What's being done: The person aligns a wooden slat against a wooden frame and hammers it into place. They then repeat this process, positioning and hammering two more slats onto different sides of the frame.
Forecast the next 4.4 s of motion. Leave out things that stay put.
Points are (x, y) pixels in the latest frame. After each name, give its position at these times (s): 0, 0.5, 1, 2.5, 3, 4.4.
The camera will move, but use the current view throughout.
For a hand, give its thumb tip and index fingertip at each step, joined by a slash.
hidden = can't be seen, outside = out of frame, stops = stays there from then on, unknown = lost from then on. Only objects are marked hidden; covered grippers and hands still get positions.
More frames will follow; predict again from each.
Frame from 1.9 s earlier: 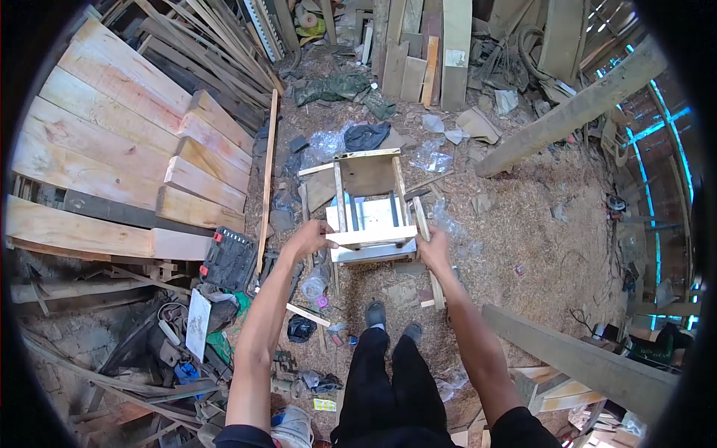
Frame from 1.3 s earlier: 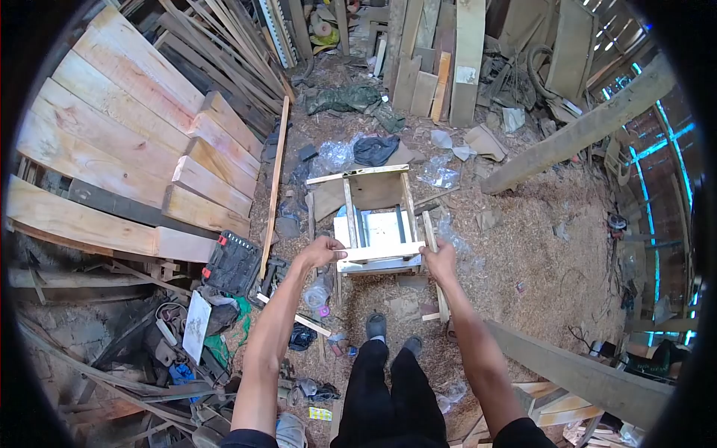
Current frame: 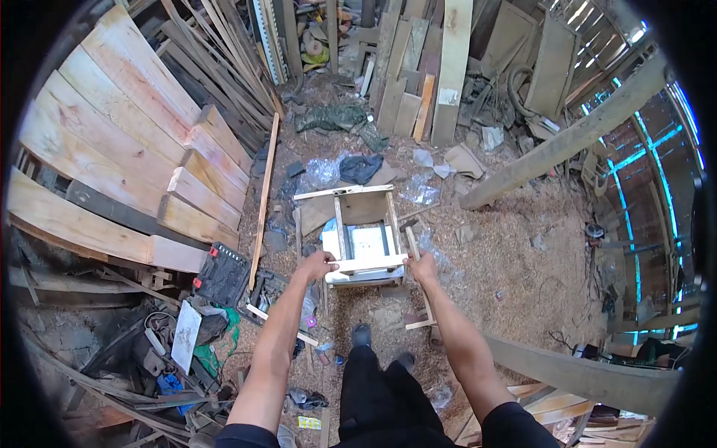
wooden-handled hammer: (412, 244) (446, 292) (474, 377) (406, 387) (375, 368) (286, 343)
left hand: (339, 267)/(333, 264) (323, 278)/(318, 268) (322, 424)/(328, 421) outside (339, 440)/(339, 440) (292, 348)/(292, 348)
right hand: (404, 259)/(411, 254) (448, 309)/(456, 294) (474, 385)/(478, 381) (415, 393)/(418, 384) (385, 375)/(390, 368) (296, 347)/(296, 344)

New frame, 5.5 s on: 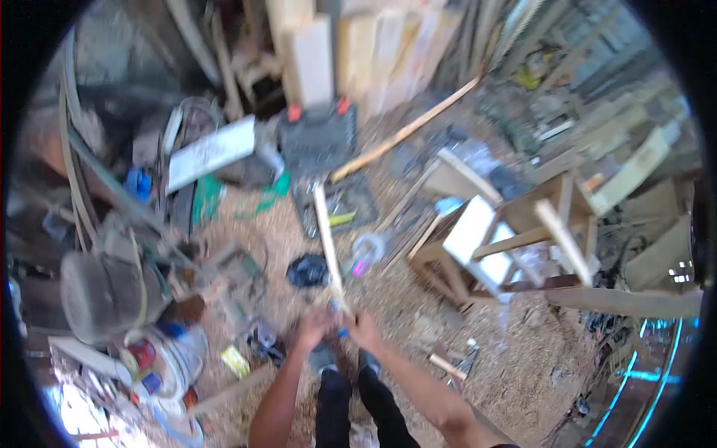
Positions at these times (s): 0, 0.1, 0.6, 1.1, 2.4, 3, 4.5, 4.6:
wooden-handled hammer: (344, 309) (358, 317) (539, 388) (580, 383) (614, 279) (589, 209) (590, 241) (589, 241)
pale wooden slat: (563, 241) (563, 241) (563, 241) (563, 241) (562, 250) (560, 259) (549, 259) (549, 259)
left hand: (334, 319)/(334, 317) (352, 342)/(353, 332) (466, 430)/(467, 416) (531, 403)/(530, 385) (579, 227)/(574, 224) (582, 223)/(575, 221) (555, 232)/(543, 227) (556, 232)/(543, 228)
right hand: (343, 317)/(346, 313) (359, 336)/(363, 333) (528, 414)/(533, 391) (571, 401)/(571, 389) (611, 288)/(605, 291) (589, 224)/(583, 226) (590, 251)/(583, 253) (589, 251)/(581, 253)

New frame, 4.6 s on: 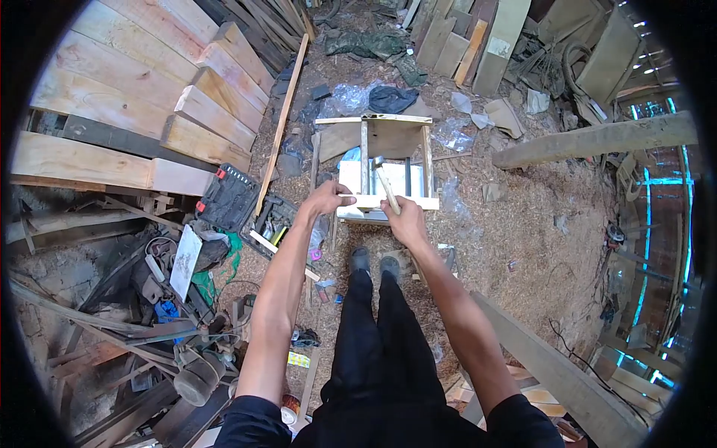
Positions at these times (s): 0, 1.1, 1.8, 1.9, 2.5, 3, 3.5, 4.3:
wooden-handled hammer: (388, 189) (448, 192) (444, 193) (444, 192) (372, 185) (355, 187) (370, 185) (373, 185)
right hand: (385, 204)/(387, 203) (437, 205)/(438, 206) (436, 205)/(440, 208) (437, 202)/(439, 205) (374, 201)/(376, 200) (358, 199)/(363, 198) (374, 198)/(376, 194) (377, 199)/(379, 195)

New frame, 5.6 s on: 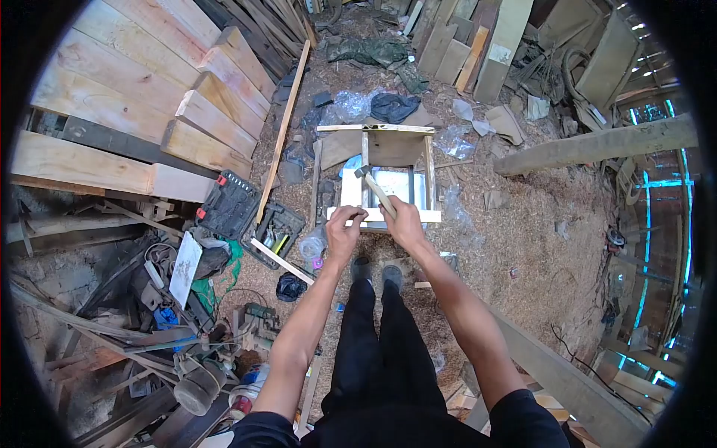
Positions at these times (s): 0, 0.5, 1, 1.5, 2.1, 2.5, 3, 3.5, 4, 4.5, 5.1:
wooden-handled hammer: (380, 195) (380, 195) (392, 204) (389, 216) (385, 221) (382, 222) (381, 223) (387, 223) (382, 222) stops
right hand: (386, 210)/(387, 204) (386, 209)/(387, 205) (395, 219)/(399, 213) (398, 237)/(399, 228) (400, 244)/(399, 224) (399, 244)/(397, 226) (398, 245)/(395, 226) (402, 246)/(401, 228) (397, 244)/(395, 225) stops

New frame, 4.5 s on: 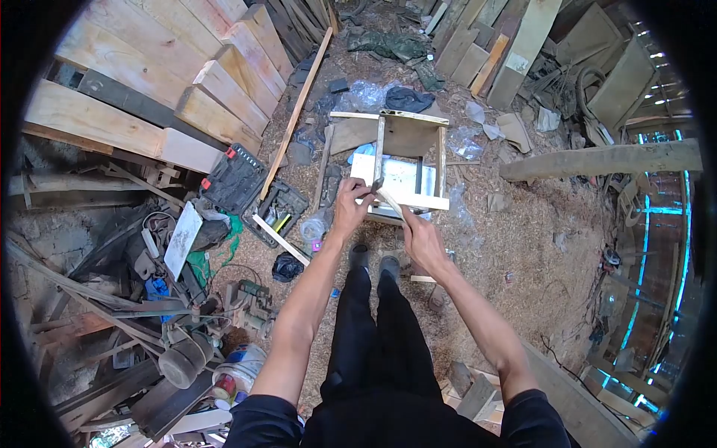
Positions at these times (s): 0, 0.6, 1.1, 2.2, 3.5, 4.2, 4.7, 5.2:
left hand: (373, 197)/(370, 192) (374, 198)/(371, 191) (362, 194)/(340, 181) (366, 194)/(349, 188) stops

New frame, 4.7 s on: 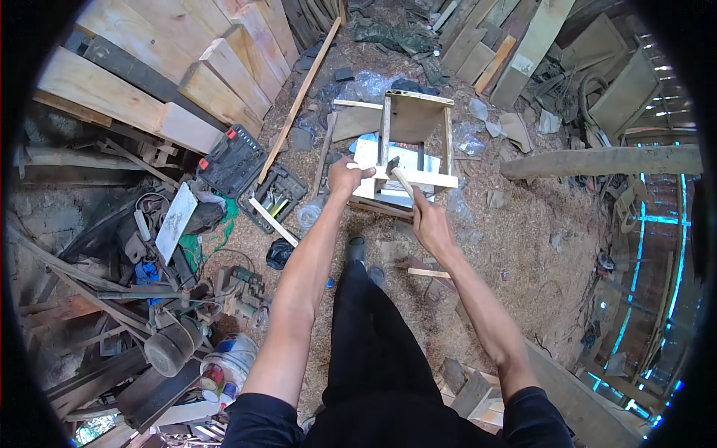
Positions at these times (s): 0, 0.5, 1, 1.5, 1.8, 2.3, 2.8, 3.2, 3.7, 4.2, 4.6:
wooden-handled hammer: (404, 183) (407, 171) (400, 184) (395, 184) (397, 186) (403, 185) (414, 165) (404, 185) (413, 169) (384, 156) (379, 150)
right hand: (416, 208)/(415, 184) (417, 202)/(420, 176) (415, 209)/(411, 183) (415, 211)/(410, 184) (414, 213)/(408, 184) (419, 210)/(415, 184) (423, 198)/(426, 172) (414, 205)/(414, 187) (424, 196)/(423, 175) (408, 164)/(401, 159) (399, 154)/(403, 151)

